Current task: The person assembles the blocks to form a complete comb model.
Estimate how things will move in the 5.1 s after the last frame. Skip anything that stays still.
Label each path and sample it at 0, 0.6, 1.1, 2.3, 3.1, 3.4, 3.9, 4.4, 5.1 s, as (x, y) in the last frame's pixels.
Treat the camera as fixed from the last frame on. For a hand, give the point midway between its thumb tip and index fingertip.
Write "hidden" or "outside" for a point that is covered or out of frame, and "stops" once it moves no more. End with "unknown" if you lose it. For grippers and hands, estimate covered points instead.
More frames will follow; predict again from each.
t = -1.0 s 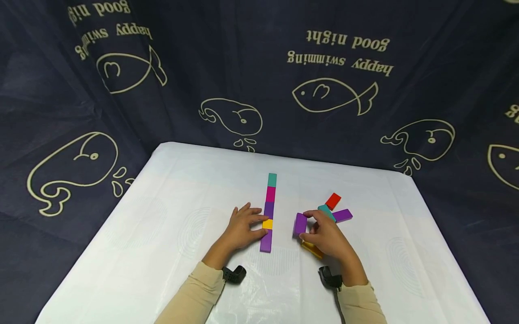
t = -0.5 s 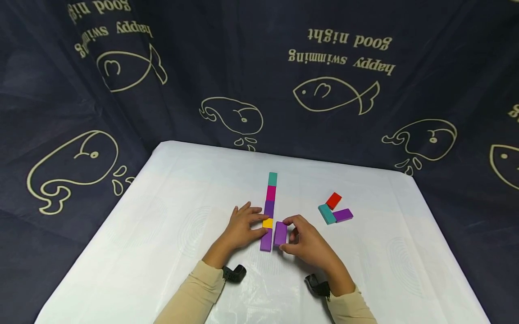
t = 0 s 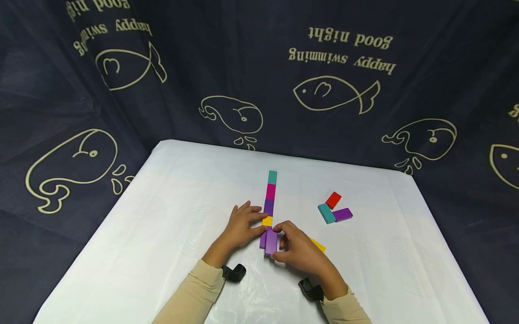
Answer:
purple block: (272, 241) (271, 245) (270, 247) (265, 253) stops
right hand: (273, 245) (272, 248) (271, 250) (266, 257) (263, 257) (262, 256) (282, 245) (309, 243) (311, 251)

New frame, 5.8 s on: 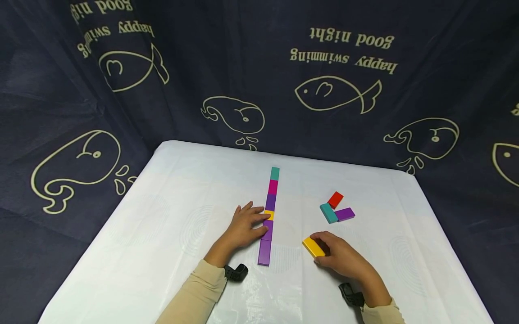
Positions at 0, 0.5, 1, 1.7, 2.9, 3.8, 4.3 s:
yellow block: (314, 248) (313, 245) (311, 242) (298, 203) (287, 176) stops
right hand: (314, 251) (314, 249) (314, 245) (301, 205) (290, 175) stops

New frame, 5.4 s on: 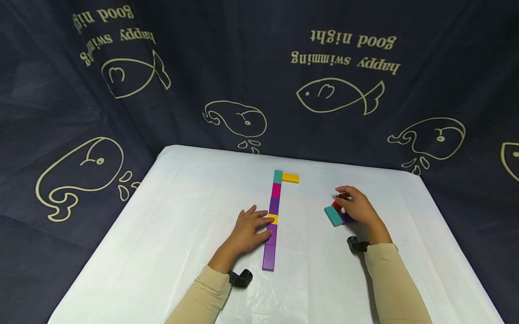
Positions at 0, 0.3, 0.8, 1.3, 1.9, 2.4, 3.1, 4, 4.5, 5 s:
red block: (339, 203) (340, 203) (339, 204) (338, 203) (337, 201) (327, 196) (304, 191) (290, 189) stops
right hand: (339, 195) (340, 198) (340, 202) (341, 203) (340, 201) (330, 195) (306, 191) (293, 189) stops

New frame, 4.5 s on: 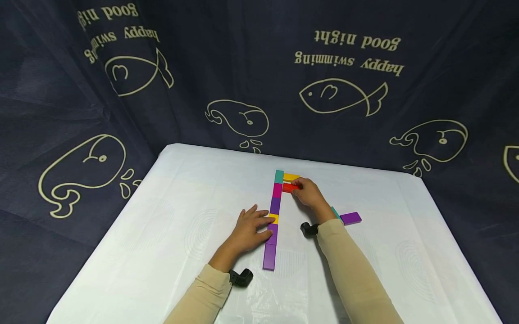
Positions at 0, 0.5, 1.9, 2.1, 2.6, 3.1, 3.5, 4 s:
right hand: (294, 188) (294, 188) (296, 187) (296, 187) (296, 187) (304, 187) (327, 199) (339, 214)

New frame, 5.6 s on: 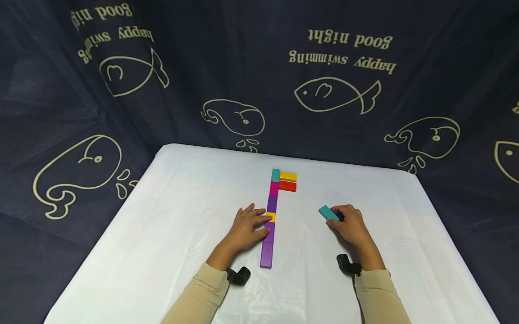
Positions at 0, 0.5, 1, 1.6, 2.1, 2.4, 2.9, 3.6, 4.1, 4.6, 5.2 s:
teal block: (329, 214) (329, 214) (327, 214) (318, 208) (300, 200) (292, 198) (288, 197) stops
right hand: (332, 216) (332, 217) (331, 215) (321, 208) (303, 200) (294, 198) (290, 197) (289, 196) (289, 196) (302, 198) (347, 210)

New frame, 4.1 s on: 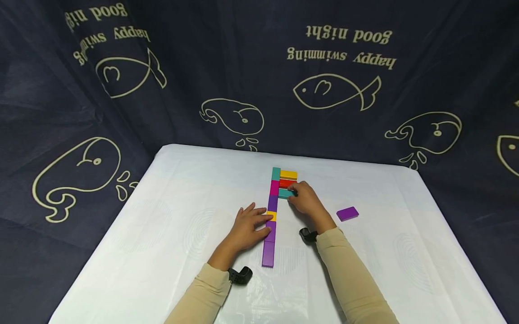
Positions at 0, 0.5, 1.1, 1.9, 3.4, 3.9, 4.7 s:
purple block: (348, 213) (348, 213) (346, 214) (344, 214) (339, 216) (323, 209) (294, 205)
right hand: (289, 195) (303, 196) (348, 207) (348, 216) (343, 217) (328, 210) (297, 204)

